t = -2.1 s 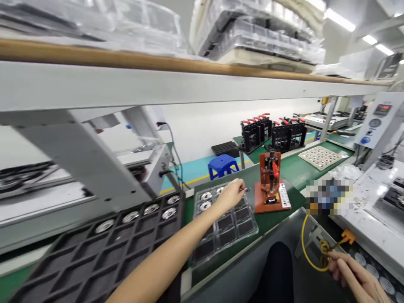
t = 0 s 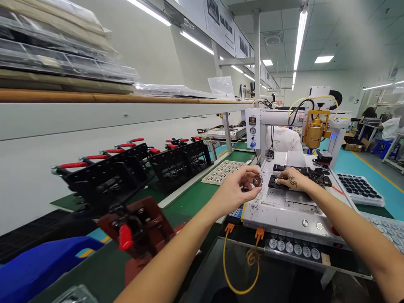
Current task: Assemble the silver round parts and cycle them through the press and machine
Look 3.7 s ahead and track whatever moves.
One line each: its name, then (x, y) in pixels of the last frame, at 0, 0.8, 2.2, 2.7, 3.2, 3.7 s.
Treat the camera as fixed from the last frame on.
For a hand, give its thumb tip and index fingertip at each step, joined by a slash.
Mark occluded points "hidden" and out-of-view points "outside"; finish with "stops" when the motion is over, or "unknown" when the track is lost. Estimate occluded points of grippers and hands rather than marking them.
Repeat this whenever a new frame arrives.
silver round watch case: (278, 179) (282, 164) stops
silver round watch case: (256, 180) (308, 263) (303, 265) (286, 275) (284, 279) (287, 283)
silver round back cover: hidden hidden (324, 266) (309, 279) (295, 282) (287, 284)
left hand: (262, 189)/(261, 175) (309, 278)/(312, 262) (310, 278)/(301, 258) (283, 273)/(287, 263) (279, 275)/(285, 264) (284, 280)/(288, 266)
right hand: (276, 181)/(279, 180) (333, 250)/(329, 250) (322, 262)/(323, 264) (309, 270)/(315, 282) (297, 273)/(305, 289) (291, 277)/(297, 291)

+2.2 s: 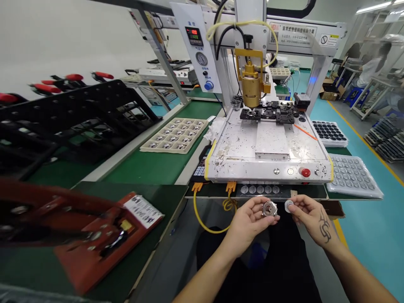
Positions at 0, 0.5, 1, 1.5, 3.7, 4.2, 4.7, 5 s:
silver round watch case: (270, 209) (251, 224) (248, 229) (251, 230) (230, 235) (237, 226) (227, 221) (166, 223)
silver round back cover: (289, 205) (274, 219) (260, 226) (252, 231) (231, 235) (238, 227) (227, 221) (166, 223)
left hand: (275, 219)/(269, 203) (246, 226)/(254, 212) (242, 229)/(251, 214) (246, 233)/(254, 215) unknown
right hand: (288, 204)/(288, 204) (275, 214)/(279, 219) (262, 220)/(270, 229) (256, 224)/(262, 232) (230, 257)/(222, 232) (233, 255)/(231, 218) (228, 234)/(222, 218) (167, 235)/(167, 220)

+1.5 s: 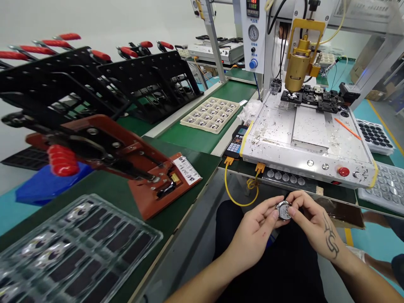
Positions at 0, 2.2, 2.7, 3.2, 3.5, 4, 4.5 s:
silver round watch case: (166, 190) (166, 190) (166, 190) (166, 190) (166, 190) (153, 191) outside
silver round watch case: (284, 210) (268, 208) (280, 202) (265, 195) (211, 182) (178, 178) (163, 188)
silver round back cover: (285, 211) (269, 208) (280, 202) (265, 195) (211, 182) (178, 178) (163, 188)
right hand: (289, 206)/(292, 216) (267, 227)/(261, 203) (275, 226)/(275, 192) (265, 207)/(261, 191) (211, 193)/(211, 180) (177, 188)/(177, 178) (165, 196)/(165, 189)

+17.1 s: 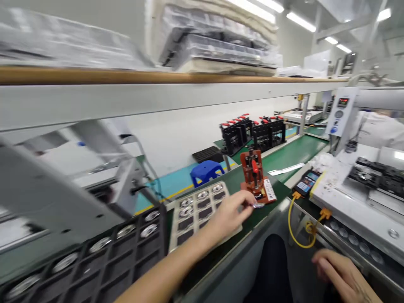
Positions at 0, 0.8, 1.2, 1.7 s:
silver round watch case: (364, 175) (364, 175) (360, 172) (361, 154)
silver round watch case: (258, 205) (386, 221) outside (388, 176)
left hand: (250, 203)/(252, 205) (358, 197)/(375, 187) (361, 177)/(360, 169) (366, 160)/(366, 155)
right hand: (319, 283)/(310, 264) (379, 227)/(380, 214) outside (384, 179)/(386, 174)

